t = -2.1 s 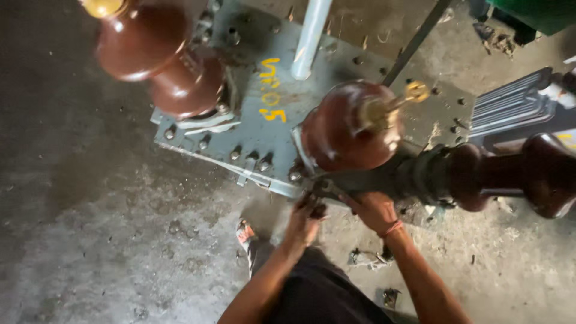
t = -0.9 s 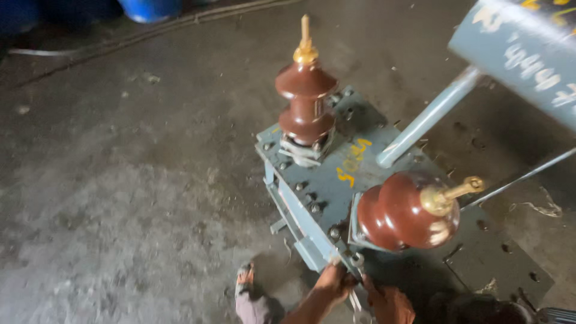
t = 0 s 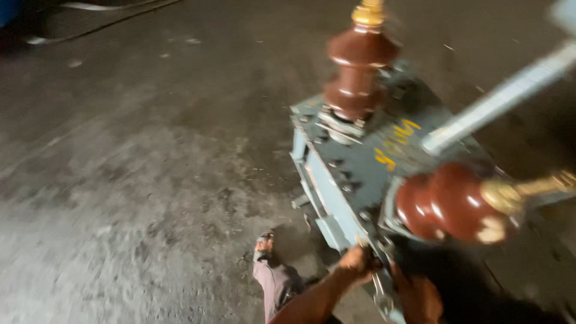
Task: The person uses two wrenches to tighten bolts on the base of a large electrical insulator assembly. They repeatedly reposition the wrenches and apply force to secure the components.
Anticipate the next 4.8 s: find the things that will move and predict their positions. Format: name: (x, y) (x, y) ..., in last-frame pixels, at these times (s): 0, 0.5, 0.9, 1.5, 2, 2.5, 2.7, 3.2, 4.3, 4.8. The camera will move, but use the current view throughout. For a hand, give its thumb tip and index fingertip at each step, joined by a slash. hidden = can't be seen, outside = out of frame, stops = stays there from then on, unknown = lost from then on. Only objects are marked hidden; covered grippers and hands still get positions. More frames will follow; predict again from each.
steel open-end wrench: (392, 261) (393, 267) (394, 266) (393, 266) (391, 267) (395, 266) (394, 265) (395, 266) outside (415, 323)
shiny open-end wrench: (379, 288) (373, 282) (372, 285) (372, 283) (372, 281) (375, 277) (372, 282) (373, 280) (372, 271) (330, 260)
left hand: (377, 235)/(384, 234) (373, 238)/(379, 236) (373, 238)/(380, 237) (364, 236)/(374, 239) (367, 233)/(374, 237) (371, 234)/(378, 237) (367, 233)/(376, 237) (368, 237)/(378, 239) (424, 288)/(428, 278) (344, 234)/(347, 232)
right hand: (397, 269)/(401, 287) (392, 267)/(395, 290) (394, 268)/(397, 292) (393, 268)/(397, 292) (393, 267)/(396, 291) (393, 267)/(396, 293) (393, 267)/(397, 294) (394, 267)/(398, 292) outside outside

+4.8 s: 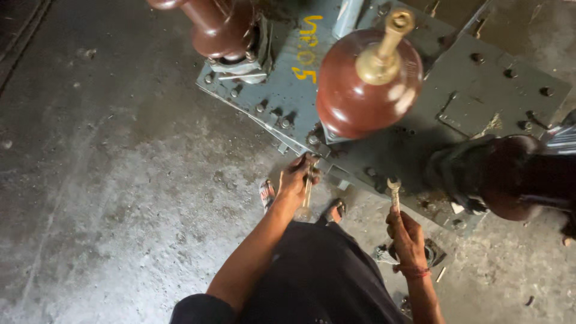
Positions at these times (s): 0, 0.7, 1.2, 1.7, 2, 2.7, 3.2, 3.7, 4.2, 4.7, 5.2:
steel open-end wrench: (396, 203) (314, 173) (312, 159) (309, 164) (305, 170) (304, 170) (311, 182) (303, 163) (299, 164) (307, 170) (305, 170)
shiny open-end wrench: (307, 191) (288, 176) (284, 183) (284, 176) (288, 177) (284, 179) (280, 178) (268, 174) (261, 169) (275, 175) (272, 174)
left hand: (308, 162)/(309, 158) (308, 155)/(313, 151) (308, 154)/(312, 155) (313, 145)/(316, 143) (316, 146)/(317, 146) (311, 149)/(313, 143) (308, 157)/(311, 158) (301, 156)/(309, 158) (299, 157)/(301, 163) (310, 155)/(302, 161) (308, 152)/(290, 162)
right hand: (396, 210)/(387, 225) (311, 183)/(301, 190) (307, 167)/(298, 168) (305, 170)/(294, 171) (311, 175)/(292, 177) (310, 171)/(289, 182) (312, 188)/(293, 195) (300, 171)/(281, 172) (302, 170)/(285, 165) (313, 176)/(292, 191) (311, 176)/(289, 192)

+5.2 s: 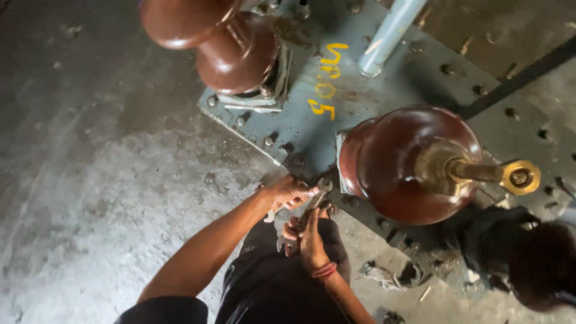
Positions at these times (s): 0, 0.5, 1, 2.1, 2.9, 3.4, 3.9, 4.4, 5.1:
steel open-end wrench: (311, 205) (323, 218) (306, 196) (345, 218) (352, 217) (361, 212) (352, 207) (349, 200) (345, 199)
shiny open-end wrench: (276, 210) (276, 217) (268, 207) (285, 216) (286, 206) (308, 223) (307, 214) (315, 220) (338, 215)
left hand: (317, 190)/(296, 196) (318, 198)/(308, 202) (319, 187)/(316, 202) (321, 200)/(315, 204) (320, 192)/(322, 195) (329, 198)/(334, 200) (325, 191)/(330, 189) (315, 188)/(316, 183) (326, 168)/(331, 172)
right hand: (317, 213)/(292, 227) (330, 224)/(311, 244) (311, 202)/(287, 194) (347, 232)/(340, 249) (360, 228)/(352, 243) (368, 221)/(370, 238) (359, 214)/(365, 231) (354, 207)/(363, 224) (351, 205)/(359, 226)

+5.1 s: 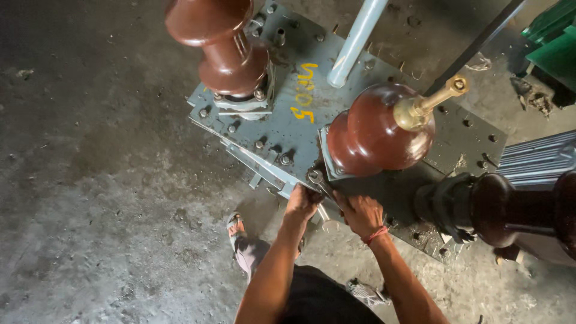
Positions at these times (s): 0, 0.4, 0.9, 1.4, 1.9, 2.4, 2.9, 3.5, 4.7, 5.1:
steel open-end wrench: (329, 192) (327, 191) (329, 192) (315, 201) (329, 196) (336, 189) (325, 197) (312, 198) (325, 196) (332, 192)
shiny open-end wrench: (323, 213) (320, 215) (327, 214) (306, 225) (291, 224) (276, 195) (296, 223) (307, 228) (295, 226) (281, 208)
left hand: (307, 173)/(312, 176) (306, 179)/(312, 182) (307, 175)/(313, 171) (307, 193)/(308, 193) (296, 188)/(301, 182) (290, 177)/(292, 175) (293, 186)/(301, 184) (296, 192)/(298, 184) (299, 189)/(302, 185) (300, 185)/(306, 184)
right hand: (336, 195)/(344, 215) (334, 194)/(343, 215) (336, 194)/(344, 218) (318, 209)/(312, 224) (332, 208)/(325, 206) (351, 204)/(344, 193) (328, 207)/(323, 204) (311, 209)/(312, 210) (324, 206)/(319, 208) (340, 207)/(331, 198)

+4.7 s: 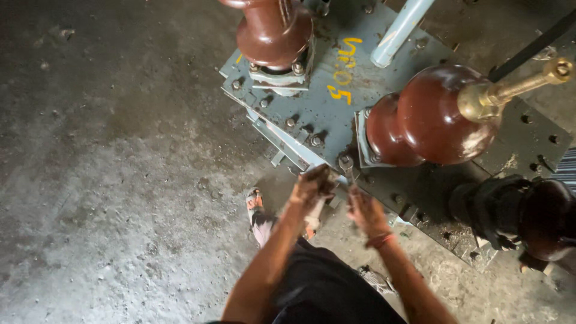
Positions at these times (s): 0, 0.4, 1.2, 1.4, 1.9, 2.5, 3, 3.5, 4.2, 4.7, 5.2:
steel open-end wrench: (351, 182) (360, 178) (360, 180) (361, 177) (362, 179) (360, 179) (361, 178) (362, 177) (355, 183) (340, 182) (349, 184)
shiny open-end wrench: (317, 209) (304, 189) (313, 198) (306, 193) (304, 189) (301, 183) (350, 200) (350, 201) (335, 213) (329, 211) (329, 208)
left hand: (325, 171)/(329, 168) (326, 168)/(332, 167) (330, 168)/(333, 170) (323, 167)/(329, 169) (326, 165)/(328, 163) (315, 165)/(320, 165) (337, 159)/(341, 163) (336, 161)/(341, 166) (328, 174)/(332, 171) (330, 176)/(337, 176) (330, 174)/(333, 171)
right hand: (350, 192)/(344, 193) (367, 195)/(358, 184) (362, 183)/(365, 181) (368, 189)/(369, 178) (367, 191)/(362, 184) (363, 190)/(361, 191) (371, 184)/(368, 181) (369, 178)/(368, 183) (360, 189)/(357, 192) (339, 188)/(330, 190) (346, 190)/(345, 194)

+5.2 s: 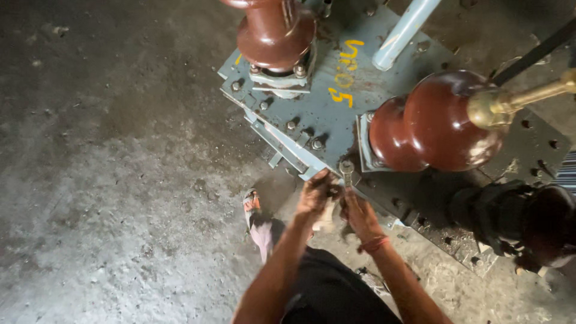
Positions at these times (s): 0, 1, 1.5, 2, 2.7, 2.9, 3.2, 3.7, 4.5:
steel open-end wrench: (348, 186) (361, 180) (358, 183) (344, 187) (360, 180) stops
shiny open-end wrench: (328, 211) (295, 189) (303, 189) (338, 218) (345, 204) (351, 199) (346, 203) (353, 202) (344, 205)
left hand: (330, 177)/(332, 173) (316, 167)/(320, 163) (329, 174)/(328, 175) (335, 179)/(334, 172) (332, 169)/(331, 174) (337, 162)/(338, 168) stops
right hand: (345, 193)/(344, 197) (363, 187)/(365, 187) (361, 196)/(356, 180) (344, 186)/(336, 189) (362, 180)/(367, 195) (364, 179)/(367, 193) (363, 179)/(365, 187) (364, 179)/(369, 198) (363, 182)/(360, 182)

